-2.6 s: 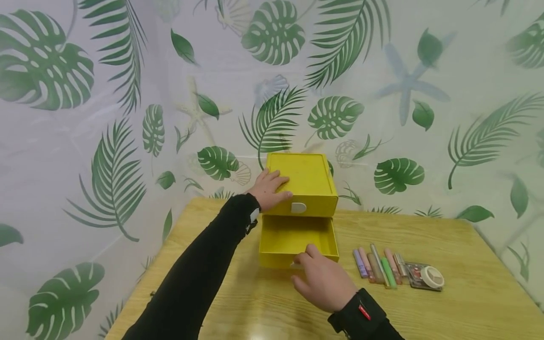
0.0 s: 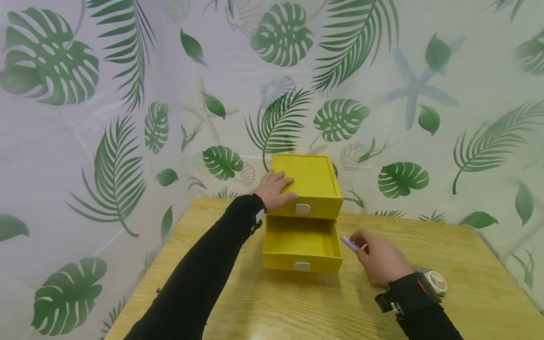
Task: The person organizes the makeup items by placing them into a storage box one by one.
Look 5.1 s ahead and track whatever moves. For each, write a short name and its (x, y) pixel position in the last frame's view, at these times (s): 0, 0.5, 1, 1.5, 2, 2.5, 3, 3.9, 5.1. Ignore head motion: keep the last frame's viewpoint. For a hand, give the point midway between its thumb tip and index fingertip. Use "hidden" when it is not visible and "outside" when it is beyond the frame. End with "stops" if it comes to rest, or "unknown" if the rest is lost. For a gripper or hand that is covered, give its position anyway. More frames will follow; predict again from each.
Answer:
purple makeup tube: (352, 246) (321, 251) (305, 254) hidden hidden hidden hidden hidden hidden
slim pale pink makeup tube: (370, 263) (370, 263) (370, 263) (370, 263) (370, 263) (370, 263) (368, 263) (352, 268) (310, 251)
right hand: (353, 240) (326, 244) (312, 245) (309, 254) (323, 240) (364, 240) (365, 255) (355, 260) (323, 239)

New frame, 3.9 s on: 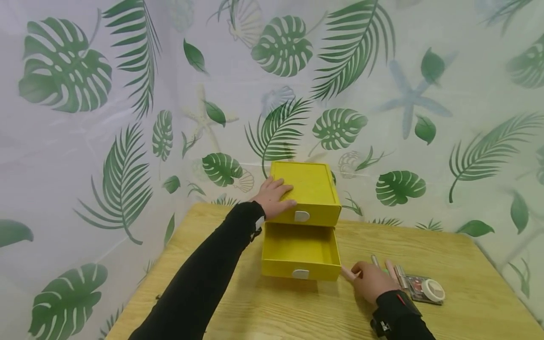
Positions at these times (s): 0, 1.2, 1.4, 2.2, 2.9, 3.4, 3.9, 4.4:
slim pale pink makeup tube: (351, 275) (310, 255) (308, 257) hidden hidden hidden hidden hidden
right hand: (354, 267) (322, 245) (320, 248) (320, 241) (380, 259) (370, 262) stops

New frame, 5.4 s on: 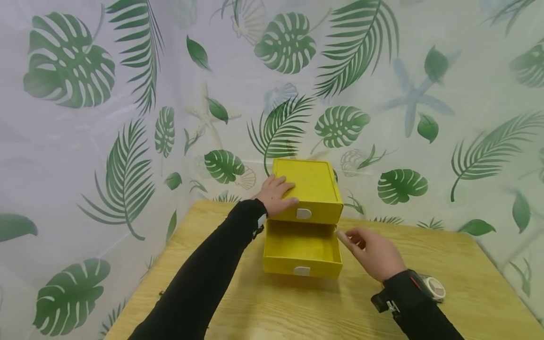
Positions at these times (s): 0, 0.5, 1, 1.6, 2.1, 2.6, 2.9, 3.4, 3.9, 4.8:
brown lip gloss tube: (349, 243) (317, 239) (313, 256) stops
silver makeup pencil: (379, 269) (379, 269) (379, 269) (379, 269) (379, 269) (379, 269) (376, 275) (359, 272) (356, 251) (312, 237)
right hand: (346, 233) (321, 235) (314, 246) (317, 240) (340, 231) (380, 257) (374, 262) (366, 268) (360, 247) (323, 234)

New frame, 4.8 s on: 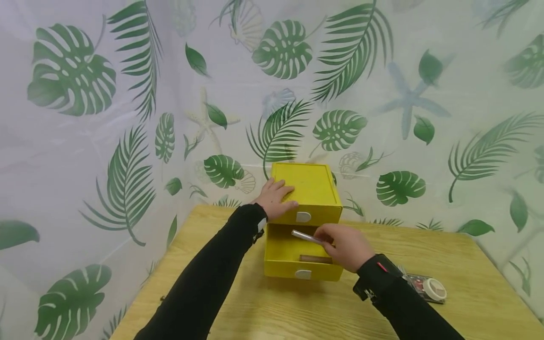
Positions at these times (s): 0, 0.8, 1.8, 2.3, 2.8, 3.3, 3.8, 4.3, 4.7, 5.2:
silver makeup pencil: (311, 239) (304, 254) stops
green makeup tube: (390, 282) (390, 282) (390, 282) (390, 282) (379, 274) (369, 267) (326, 241) (311, 248) stops
right hand: (323, 236) (316, 245) (333, 235) (378, 248) unknown

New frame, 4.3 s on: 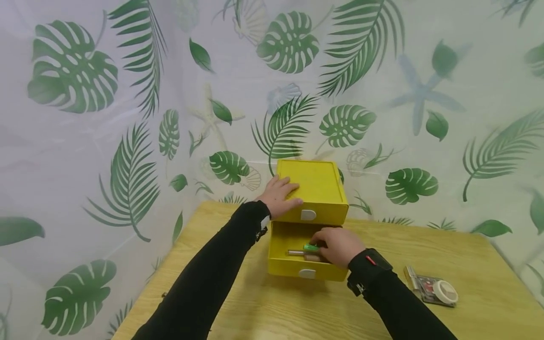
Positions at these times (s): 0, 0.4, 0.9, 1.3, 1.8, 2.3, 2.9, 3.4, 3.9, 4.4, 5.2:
pink lip gloss tube: (389, 282) (389, 282) (389, 282) (389, 282) (389, 282) (389, 282) (389, 282) (389, 282) (375, 284) (370, 265) (318, 245)
right hand: (319, 241) (320, 243) (320, 242) (321, 243) (319, 243) (317, 243) (355, 231) (386, 259) (376, 275) (372, 259) (325, 241)

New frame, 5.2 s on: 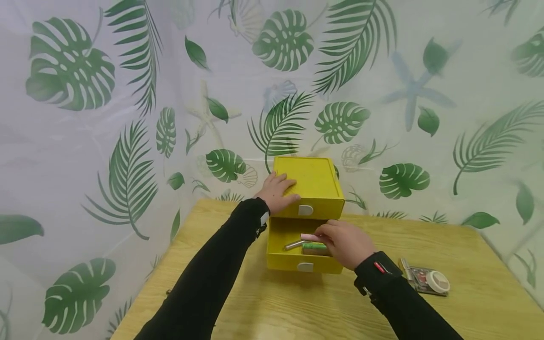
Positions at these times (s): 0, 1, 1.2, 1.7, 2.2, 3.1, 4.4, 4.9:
gold rectangular lipstick: (406, 269) (406, 269) (406, 269) (406, 269) (406, 269) (403, 268) (367, 255) (328, 237)
right hand: (321, 235) (312, 235) (312, 235) (314, 235) (318, 229) (396, 261) (365, 248) (331, 232)

